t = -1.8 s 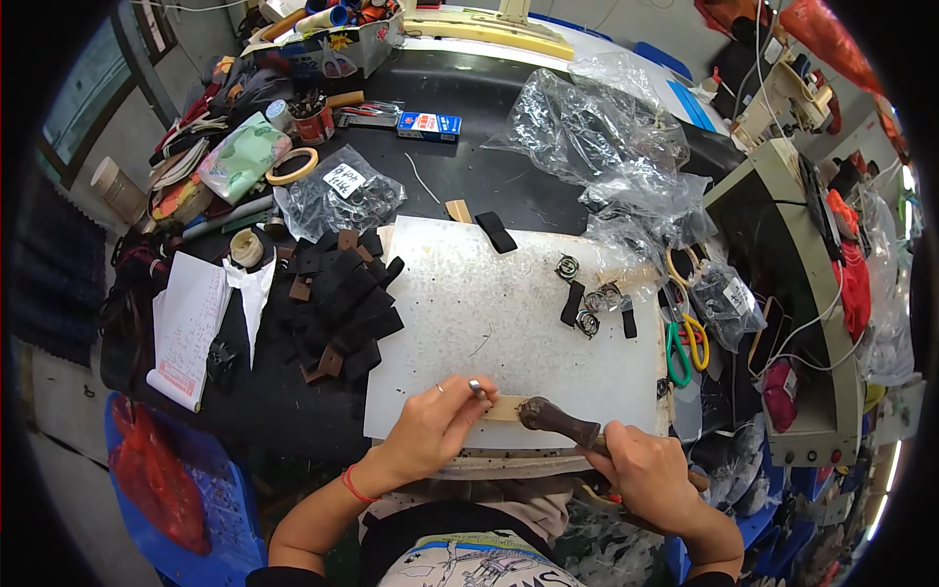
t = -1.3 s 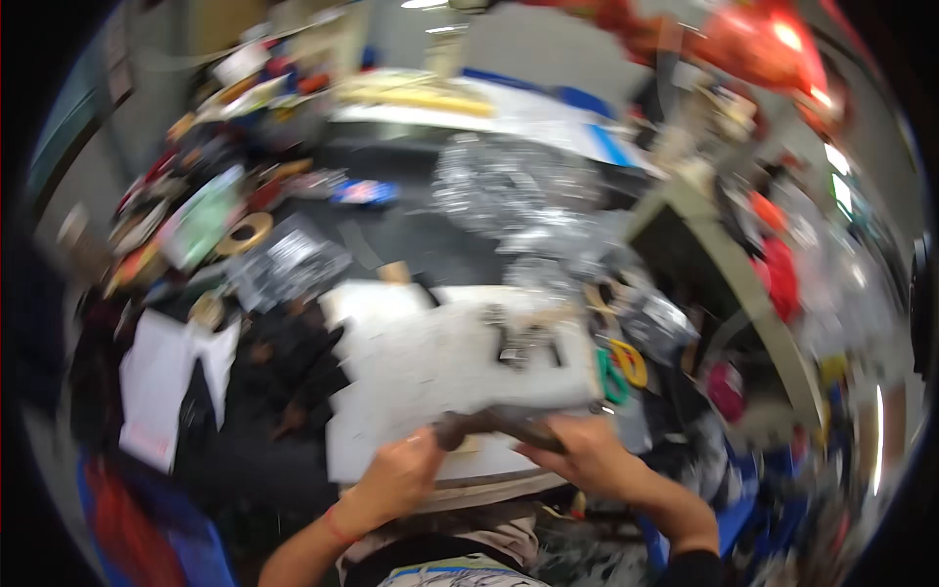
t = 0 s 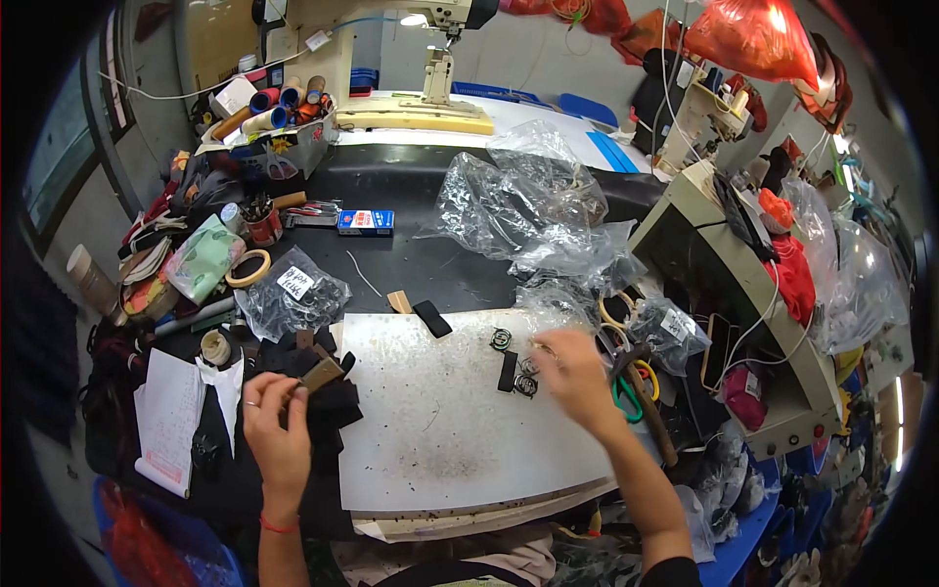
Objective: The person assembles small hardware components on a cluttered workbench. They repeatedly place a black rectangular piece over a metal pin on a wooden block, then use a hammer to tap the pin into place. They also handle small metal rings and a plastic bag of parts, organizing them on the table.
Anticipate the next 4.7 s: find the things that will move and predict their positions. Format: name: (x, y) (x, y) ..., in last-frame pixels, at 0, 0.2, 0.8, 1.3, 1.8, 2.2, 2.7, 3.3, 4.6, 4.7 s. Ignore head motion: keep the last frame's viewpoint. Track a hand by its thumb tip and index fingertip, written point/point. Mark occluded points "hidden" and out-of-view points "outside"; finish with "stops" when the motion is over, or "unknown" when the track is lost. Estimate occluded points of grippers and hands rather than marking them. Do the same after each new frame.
thin metal hole punch: (543, 348) (504, 378) (372, 470) (372, 487) (327, 475) (316, 464) (364, 460) hidden (428, 474) (430, 476)
tan rectangular template: (320, 376) (395, 428) (390, 453) (392, 454) (366, 442) (362, 433) (454, 427) (484, 422) (434, 447) (434, 447)
black rectangular strip: (431, 318) (431, 318) (430, 322) (429, 324) (439, 374) (441, 456) (434, 451) (434, 451) hidden hidden
crumpled white paper: (225, 390) (225, 390) (225, 390) (225, 390) (225, 390) (225, 390) (225, 390) (226, 371) (218, 387) (218, 387)
left hand: (299, 396)/(295, 389) (365, 442)/(364, 433) (372, 476)/(371, 460) (374, 480)/(372, 462) (335, 470)/(335, 453) (329, 453)/(326, 440) (367, 461)/(357, 435) (267, 397)/(262, 376) (423, 474)/(424, 450) (422, 474)/(424, 458)
right hand: (535, 354)/(541, 336) (427, 295)/(445, 307) (379, 323)/(400, 321) (427, 321)/(420, 301) (433, 398)/(430, 384) (441, 465)/(432, 435) (487, 430)/(478, 416) (508, 417)/(504, 410) (454, 442)/(451, 433) (457, 436)/(456, 425)

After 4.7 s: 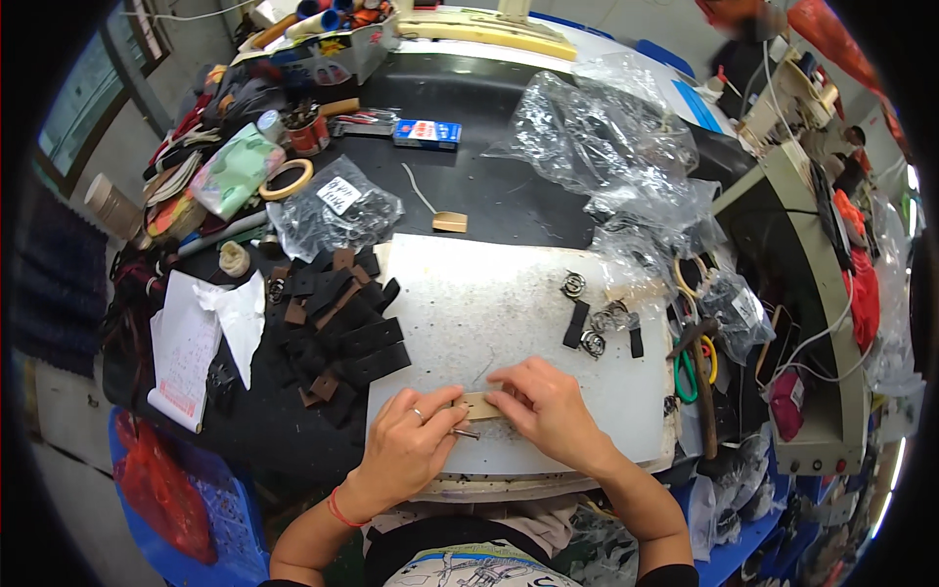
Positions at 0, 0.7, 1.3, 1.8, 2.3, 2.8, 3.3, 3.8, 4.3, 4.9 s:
hammer with wooden handle: (703, 389) (703, 389) (703, 389) (715, 379) (716, 381) (611, 418) (591, 437) (591, 432) (612, 389) (708, 377)
thin metal hole punch: (465, 433) (449, 425) (473, 376) (512, 397) (522, 389) (508, 395) (424, 371) (457, 390) (477, 390) (480, 305)
left hand: (457, 429)/(462, 412) (439, 428)/(450, 405) (483, 389)/(486, 376) (506, 407)/(511, 391) (507, 407)/(512, 392) (501, 405)/(505, 391) (444, 387)/(444, 367) (459, 403)/(468, 387) (465, 406)/(467, 391) (481, 336)/(482, 314)
right hand: (503, 391)/(503, 377) (513, 422)/(509, 406) (520, 424)/(510, 408) (714, 359)/(721, 353) (708, 377)/(703, 389) (576, 432)/(613, 424) (563, 445)/(594, 442) (565, 446)/(598, 441) (563, 416)/(599, 405) (699, 379)/(711, 372)

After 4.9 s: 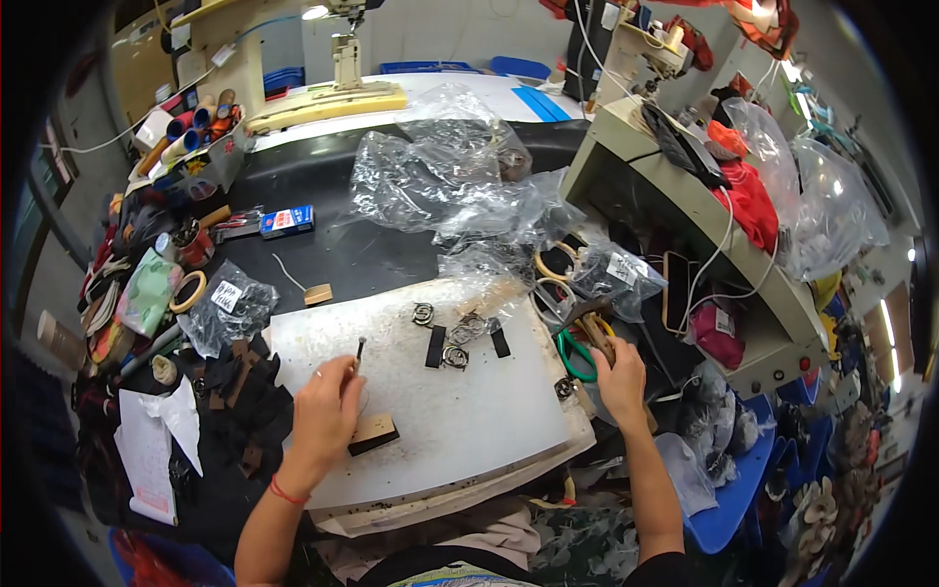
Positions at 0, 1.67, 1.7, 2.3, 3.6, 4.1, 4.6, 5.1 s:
thin metal hole punch: (358, 357) (317, 314) stops
black rectangular strip: (376, 442) (376, 442) (376, 442) (376, 442) (383, 420) (348, 425) (377, 444) (388, 443)
round metal buckle: (565, 387) (385, 485) (388, 485) (387, 485) (472, 427) (442, 416) (405, 457) (407, 455)
left hand: (361, 381)/(355, 363) (370, 462)/(393, 494) (369, 462)/(391, 491) (369, 474)/(387, 488) (385, 441)/(378, 414) (347, 419)/(351, 403) (373, 444)/(385, 435) (392, 460)/(398, 445)
right hand: (597, 354)/(609, 343) (393, 489)/(394, 475) (394, 488)/(395, 475) (393, 482)/(383, 465) (466, 435)/(472, 429) (443, 426)/(443, 405) (408, 463)/(403, 450) (409, 464)/(408, 437)

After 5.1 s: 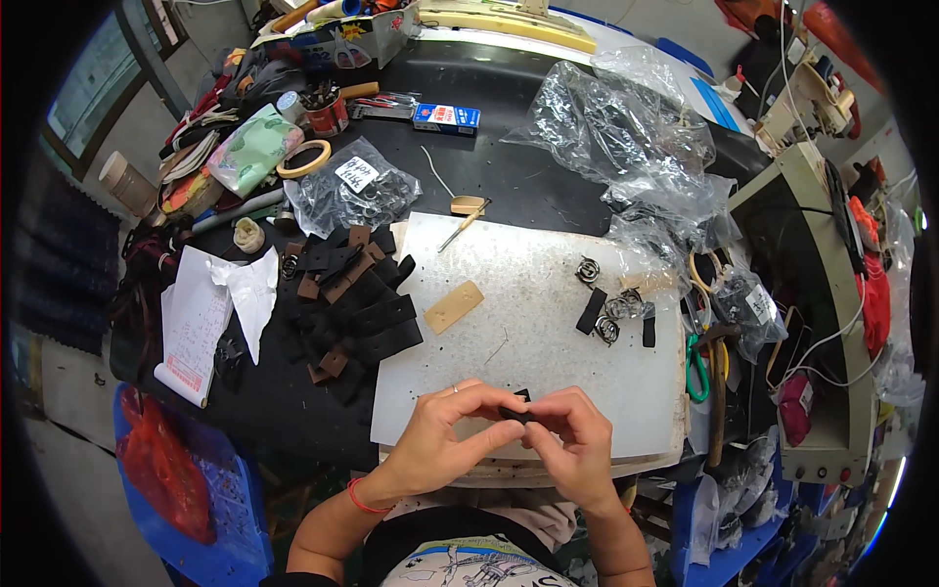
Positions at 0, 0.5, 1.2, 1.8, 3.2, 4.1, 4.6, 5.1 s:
black rectangular strip: (516, 404) (535, 402) (513, 412) (502, 413) (504, 417) (499, 397) (499, 413) (490, 424)
left hand: (507, 421)/(519, 406) (511, 427)/(529, 398) (506, 440)/(512, 406) (496, 437)/(499, 403) (493, 454)/(496, 415) (485, 413)/(493, 378) (492, 422)/(499, 411) (486, 430)/(498, 410)
right hand: (517, 428)/(530, 399) (526, 434)/(541, 414) (517, 435)/(522, 419) (507, 429)/(514, 408) (507, 444)/(504, 428) (519, 423)/(509, 405) (509, 424)/(511, 404) (516, 436)/(508, 415)

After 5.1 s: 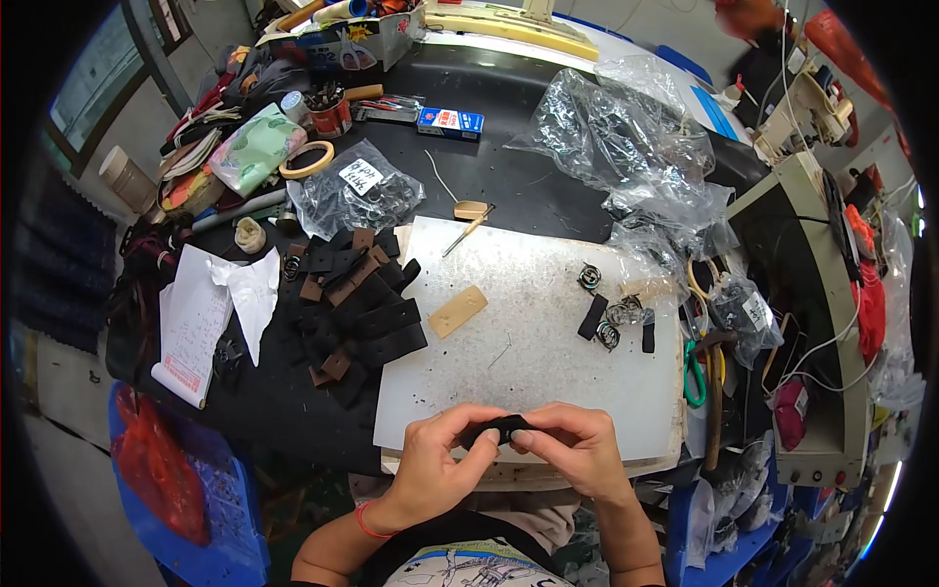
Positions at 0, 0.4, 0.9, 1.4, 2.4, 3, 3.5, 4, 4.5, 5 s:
black rectangular strip: (496, 429) (504, 424) (502, 405) (500, 420) (483, 366) (479, 342) stops
clear plastic bag of buckles: (647, 261) (647, 261) (647, 261) (647, 261) (647, 261) (668, 269) (587, 264) (613, 306) (674, 301) (696, 267)
left hand: (491, 434)/(502, 415) (493, 431)/(497, 411) (490, 427)/(493, 390) (490, 436)/(491, 404) (480, 360)/(495, 342) (632, 346)/(633, 256) (527, 330)/(546, 319) (568, 380)/(572, 280) (579, 401)/(598, 299) (585, 393)/(580, 286)
right hand: (520, 440)/(512, 419) (509, 429)/(517, 402) (508, 409)/(512, 399) (503, 426)/(510, 408) (652, 276)/(673, 256) (657, 297)/(661, 287) (618, 226)/(622, 236) (687, 247)/(693, 247) (748, 243)/(748, 248) (774, 222)/(787, 221)

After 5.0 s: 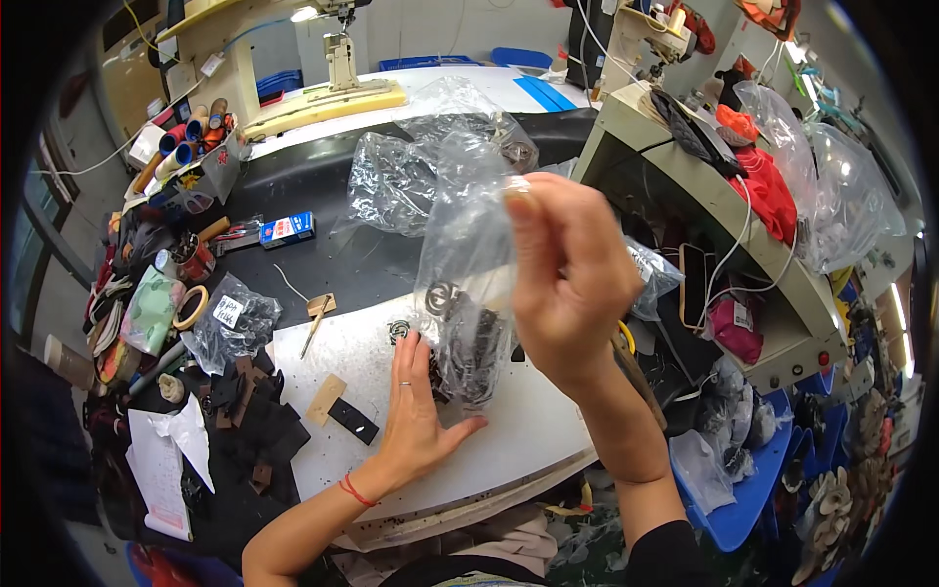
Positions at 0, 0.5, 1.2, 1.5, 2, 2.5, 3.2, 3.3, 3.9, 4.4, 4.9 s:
black rectangular strip: hidden hidden hidden hidden (285, 445) (285, 445) (285, 445) (285, 445) (285, 445) (291, 440) (318, 454)
round metal buckle: hidden (495, 431) (495, 431) (500, 435) (343, 491) (315, 514) (300, 513) (304, 515) (301, 513) (312, 473) (312, 495)
clear plastic bag of buckles: (467, 286) (491, 271) (544, 250) stops
left hand: (479, 422)/(418, 336) (489, 380)/(426, 311) (455, 487)/(451, 425) (456, 449)/(448, 391) (395, 468)/(397, 487) (398, 476)/(397, 494) (371, 476)/(393, 482) (374, 481)/(394, 495) (375, 472)/(393, 495) (292, 435)/(280, 425) (319, 454)/(310, 453)
right hand: (505, 204)/(520, 194) (540, 210)/(549, 201) (576, 371)/(578, 356) (525, 431)/(522, 418) (417, 486)/(410, 467) (421, 502)/(412, 488) (396, 485)/(385, 469) (397, 500)/(384, 481) (396, 501)/(386, 488) (404, 472)/(407, 461) (404, 492)/(404, 478)

